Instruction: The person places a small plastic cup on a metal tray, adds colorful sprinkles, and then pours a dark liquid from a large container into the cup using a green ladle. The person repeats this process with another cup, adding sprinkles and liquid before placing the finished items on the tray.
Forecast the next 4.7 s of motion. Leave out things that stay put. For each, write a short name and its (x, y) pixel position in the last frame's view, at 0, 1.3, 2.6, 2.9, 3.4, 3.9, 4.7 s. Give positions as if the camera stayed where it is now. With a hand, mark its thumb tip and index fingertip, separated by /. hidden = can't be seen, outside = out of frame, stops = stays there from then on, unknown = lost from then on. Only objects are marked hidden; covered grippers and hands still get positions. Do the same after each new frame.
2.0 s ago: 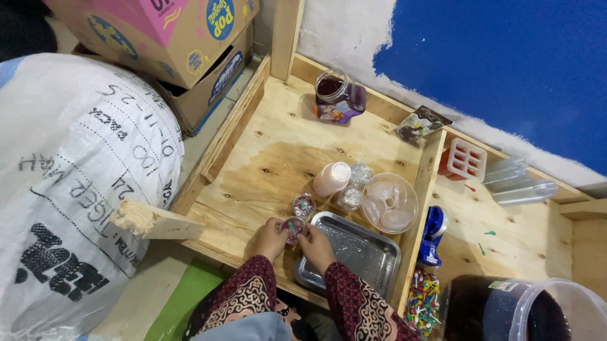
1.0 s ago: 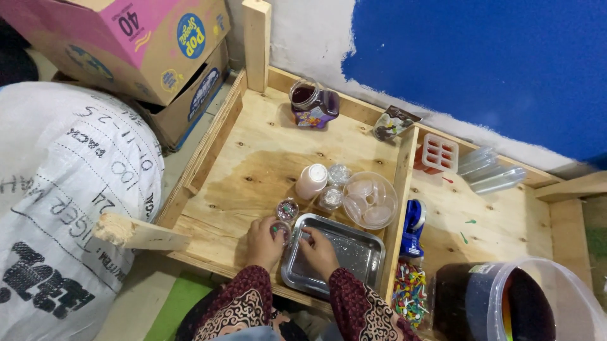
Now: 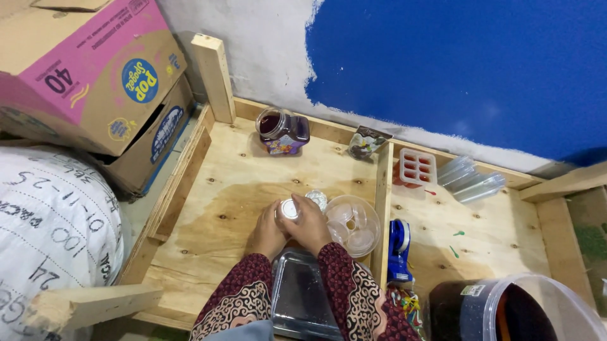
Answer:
small clear plastic cup: (289, 209) (321, 325) outside outside outside outside outside
green plastic ladle: hidden outside outside outside (511, 329) (514, 326) outside
left hand: (293, 232)/(278, 201) outside/(318, 297) outside outside outside outside outside
right hand: (282, 219)/(292, 193) (338, 311)/(318, 306) outside outside outside outside outside

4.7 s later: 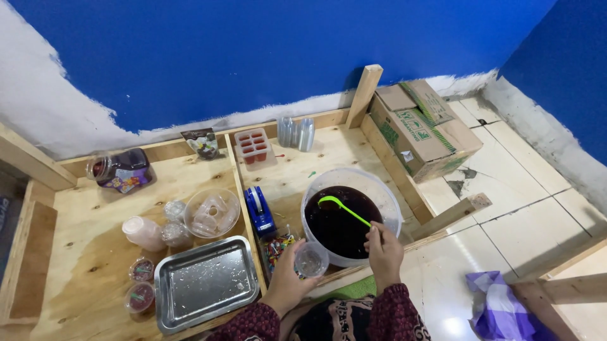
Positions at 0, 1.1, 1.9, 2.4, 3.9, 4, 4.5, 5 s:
small clear plastic cup: (310, 260) (303, 267) (329, 251) (331, 248) (328, 244) (325, 245) (309, 255) (308, 262)
green plastic ladle: (349, 210) (368, 234) (392, 247) (385, 256) (390, 239) (388, 235) (370, 236) (376, 244)
left hand: (324, 279)/(304, 242) (317, 286)/(297, 246) (341, 270)/(322, 232) (345, 265)/(325, 226) (340, 260)/(322, 225) (337, 260)/(318, 226) (323, 273)/(303, 237) (322, 280)/(302, 242)
right hand: (374, 229)/(369, 224) (399, 240)/(400, 236) (451, 267)/(450, 267) (438, 285)/(442, 286) (444, 271)/(446, 271) (435, 264)/(438, 263) (376, 251)/(380, 245) (415, 252)/(417, 251)

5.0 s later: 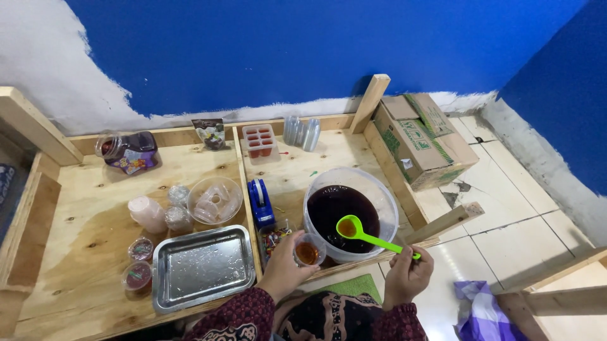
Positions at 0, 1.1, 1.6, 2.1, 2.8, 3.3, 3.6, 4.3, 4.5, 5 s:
small clear plastic cup: (308, 251) (311, 250) (310, 251) (313, 249) (309, 251) (314, 235) (313, 230) (315, 228) (314, 229) (314, 234)
green plastic ladle: (373, 240) (363, 258) (362, 262) (368, 241) (355, 229) (359, 217) (353, 215) (373, 211) (372, 218) (359, 234)
left hand: (320, 269)/(303, 233) (325, 268)/(309, 230) (323, 268)/(308, 230) (327, 268)/(310, 230) (322, 268)/(305, 231) (326, 255)/(310, 216) (323, 250)/(308, 212) (326, 246)/(311, 211) (325, 246)/(311, 211) (326, 251)/(310, 216)
right hand: (409, 249)/(411, 248) (411, 309)/(420, 299) (404, 319)/(412, 307) (419, 271)/(421, 270) (370, 243)/(370, 237) (384, 224)/(385, 221) (370, 221)/(371, 217) (420, 230)/(418, 228) (424, 244)/(424, 241) (400, 268)/(403, 263)

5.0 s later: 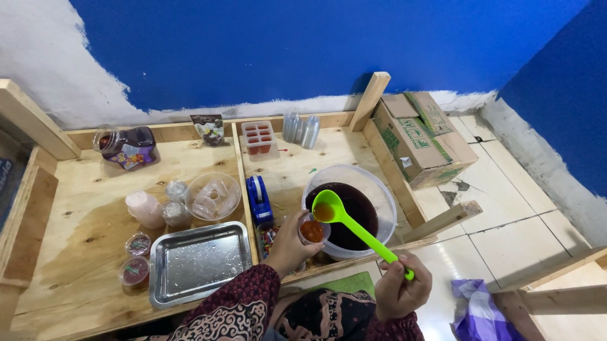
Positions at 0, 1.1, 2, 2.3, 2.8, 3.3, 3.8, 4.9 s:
small clear plastic cup: (314, 229) (308, 233) (304, 238) (306, 238) (311, 236) (313, 234) (316, 237) (307, 241)
green plastic ladle: (358, 229) (358, 215) (360, 229) (371, 229) (376, 232) (367, 238) (365, 240) (358, 226)
left hand: (325, 247)/(310, 212) (319, 247)/(303, 215) (315, 255)/(298, 221) (318, 254)/(301, 220) (321, 253)/(307, 219) (325, 251)/(310, 215) (327, 255)/(311, 219) (319, 262)/(301, 225)
right hand: (400, 264)/(402, 258) (393, 241)/(395, 237) (388, 234)/(388, 233) (407, 241)/(408, 239) (421, 262)/(422, 259) (404, 280)/(409, 273) (406, 293)/(411, 285) (376, 243)/(378, 240)

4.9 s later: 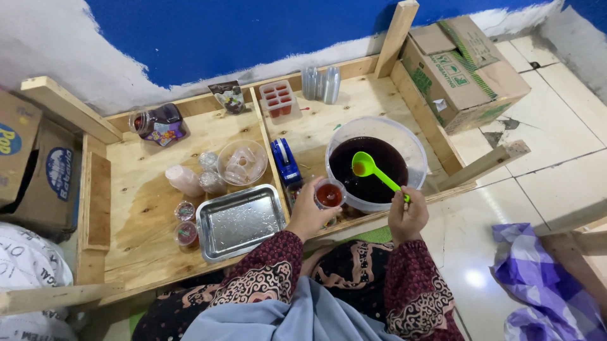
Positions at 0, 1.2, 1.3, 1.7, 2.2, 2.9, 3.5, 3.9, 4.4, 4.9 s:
small clear plastic cup: (329, 194) (318, 199) (316, 198) (309, 199) (298, 201) (306, 189) (314, 189) (302, 207) (300, 217) (293, 221)
green plastic ladle: (380, 175) (380, 175) (380, 175) (365, 183) (341, 197) (347, 193) (371, 173) (378, 176) (384, 186) (376, 180)
left hand: (343, 212)/(323, 179) (332, 217)/(311, 184) (331, 215)/(309, 183) (326, 215)/(304, 184) (312, 215)/(291, 183) (321, 206)/(302, 170) (328, 208)/(306, 173) (317, 225)/(296, 192) (314, 234)/(293, 200) (307, 238)/(285, 205)
right hand: (400, 191)/(402, 187) (420, 188)/(420, 184) (425, 191)/(424, 187) (420, 208)/(421, 203) (384, 232)/(390, 227) (389, 246)/(393, 241) (418, 223)/(421, 223) (389, 190)/(389, 185) (421, 193)/(423, 193) (423, 193)/(424, 194)

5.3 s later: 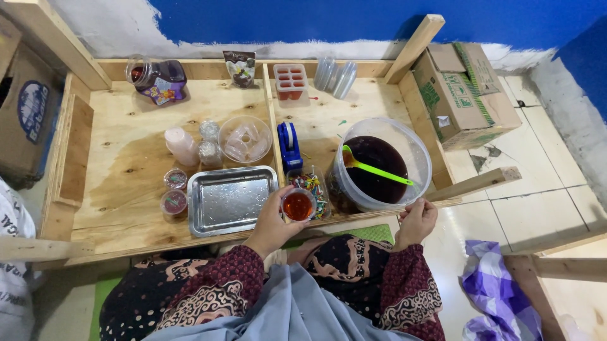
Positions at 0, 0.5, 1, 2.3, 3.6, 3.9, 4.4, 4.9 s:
small clear plastic cup: (298, 206) (295, 204) (279, 202) (238, 197) (236, 192) stops
small clear plastic lid: hidden hidden hidden hidden hidden hidden (247, 147) (234, 177)
left hand: (310, 226)/(291, 188) (307, 225)/(290, 186) (291, 219)/(274, 185) (227, 197)/(230, 192) (229, 184)/(228, 175) stops
right hand: (423, 200)/(422, 201) (353, 191)/(351, 189) (293, 191)/(293, 192) (247, 189)/(247, 192) (237, 152)/(237, 148) (233, 154)/(237, 153) (249, 141)/(247, 143) (248, 170)/(246, 171)

